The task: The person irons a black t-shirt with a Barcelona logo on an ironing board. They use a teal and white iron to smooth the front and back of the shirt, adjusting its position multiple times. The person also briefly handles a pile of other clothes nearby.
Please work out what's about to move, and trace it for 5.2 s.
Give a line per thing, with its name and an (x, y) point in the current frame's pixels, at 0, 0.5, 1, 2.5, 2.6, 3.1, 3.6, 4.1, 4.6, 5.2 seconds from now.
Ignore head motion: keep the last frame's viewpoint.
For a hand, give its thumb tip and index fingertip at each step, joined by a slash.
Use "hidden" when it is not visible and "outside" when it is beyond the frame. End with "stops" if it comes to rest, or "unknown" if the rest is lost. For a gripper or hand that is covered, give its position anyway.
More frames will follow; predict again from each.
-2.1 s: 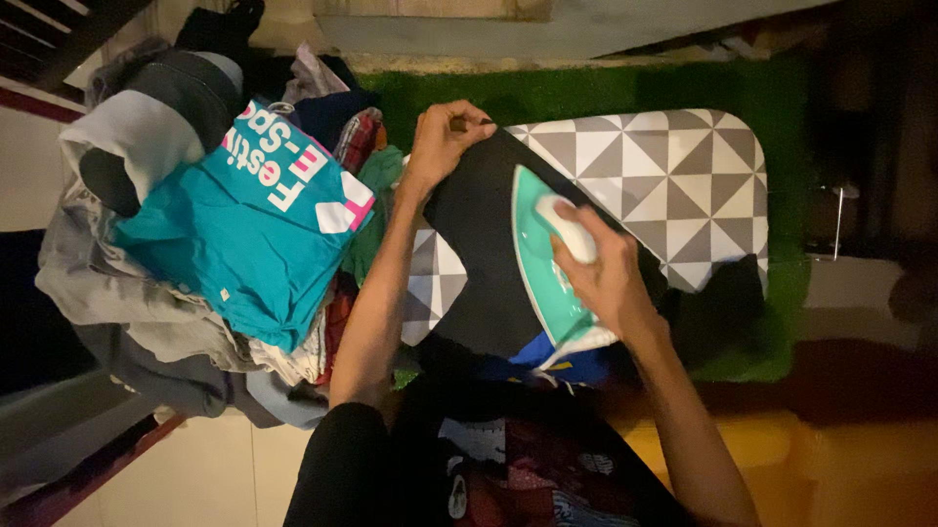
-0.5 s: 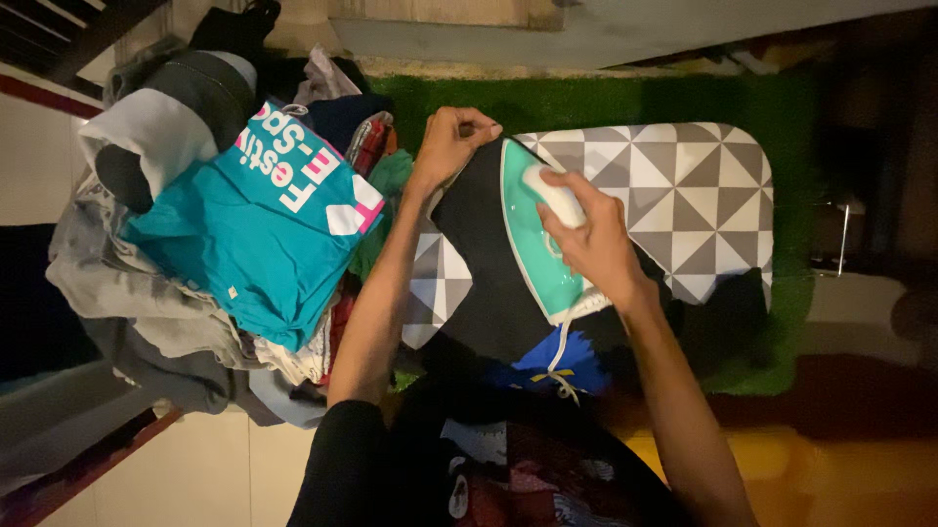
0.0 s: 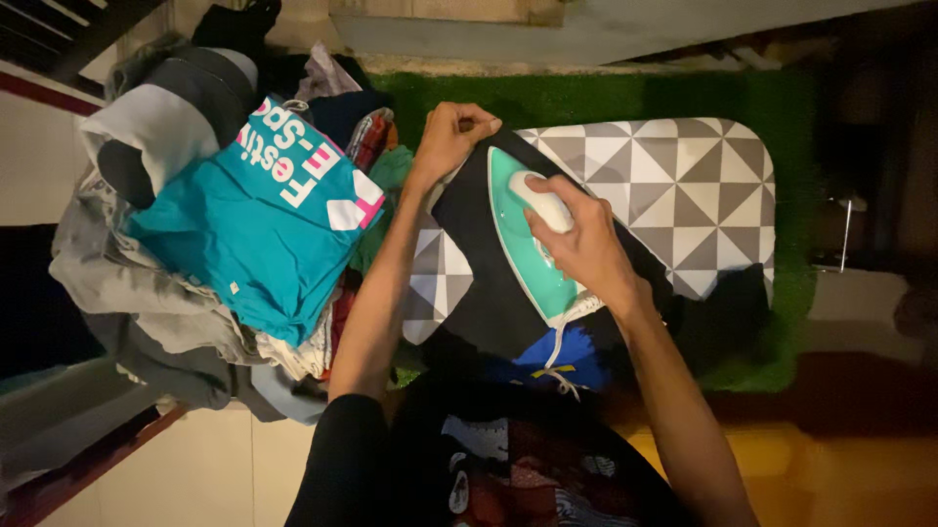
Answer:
teal and white iron: (541, 237) (533, 252) (543, 286) (511, 287) (518, 304) (511, 295) (506, 309) (502, 320) (524, 324) (551, 311)
left hand: (494, 124)/(492, 122) (480, 110)/(482, 99) (444, 212)/(427, 211) (425, 210)/(419, 213) (425, 210)/(419, 212) (422, 205)/(414, 206) stops
right hand: (527, 217)/(528, 183) (523, 240)/(521, 206) (530, 275)/(526, 238) (500, 269)/(501, 233) (509, 285)/(510, 249) (507, 272)/(515, 242) (504, 274)/(517, 250) (501, 289)/(511, 262) (523, 293)/(532, 265) (550, 278)/(558, 250)

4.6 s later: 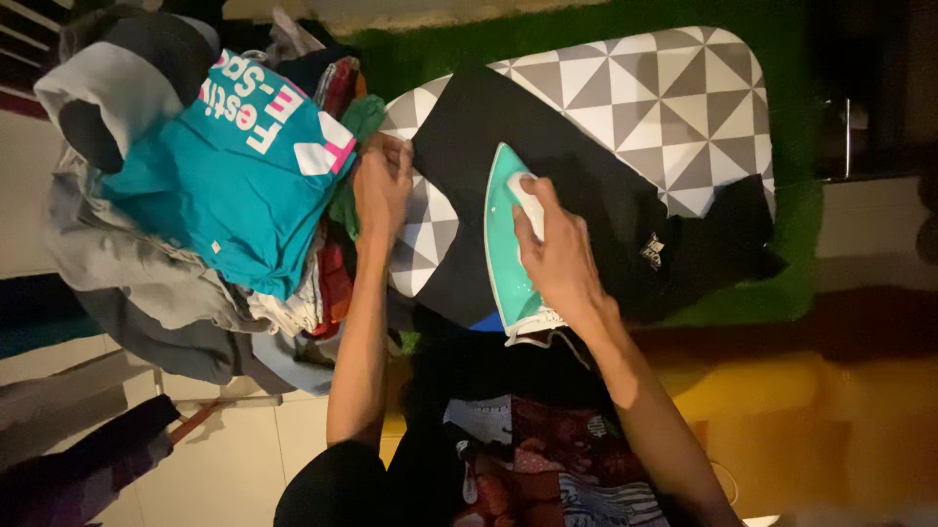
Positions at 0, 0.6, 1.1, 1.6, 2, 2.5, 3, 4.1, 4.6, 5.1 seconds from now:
teal and white iron: (522, 242) (547, 223) (543, 230) (517, 215) (512, 194) (551, 231) (535, 215) (664, 221) (903, 291) (932, 203)
left hand: (407, 142)/(401, 150) (405, 146)/(399, 152) (405, 146)/(399, 150) (406, 146)/(400, 153) (406, 148)/(398, 155) (407, 147)/(399, 154) (407, 145)/(401, 153) (405, 145)/(397, 151) (465, 155)/(448, 124) (556, 199)/(531, 144)
right hand: (516, 209)/(523, 181) (542, 189)/(546, 159) (530, 208)/(530, 176) (502, 186)/(503, 155) (485, 167)/(484, 134) (543, 200)/(541, 170) (522, 183)/(524, 156) (667, 184)/(682, 151) (916, 303)/(922, 285) (883, 171)/(931, 134)

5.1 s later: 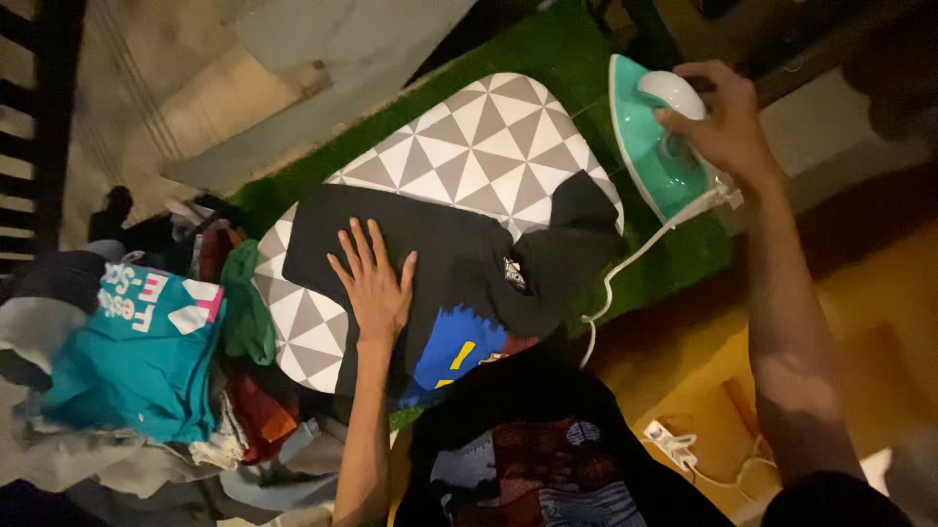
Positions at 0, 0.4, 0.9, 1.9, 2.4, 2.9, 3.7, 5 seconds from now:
teal and white iron: (663, 142) (648, 126) (643, 134) (624, 128) stops
black Barcelona t-shirt: (457, 293) (457, 293) (457, 293) (433, 289) (447, 208) (456, 207) (491, 228) (404, 277)
left hand: (411, 255)/(368, 222) (412, 256)/(370, 223) (422, 230)/(418, 195) (230, 212)/(214, 199) (151, 114)/(137, 109) (168, 119)/(142, 90) (326, 290)/(320, 296) (421, 266)/(409, 264)
right hand: (655, 116)/(676, 68) (626, 97)/(635, 57) (624, 98)/(628, 68) (538, 225)/(528, 194) (554, 28)/(561, 6) unknown

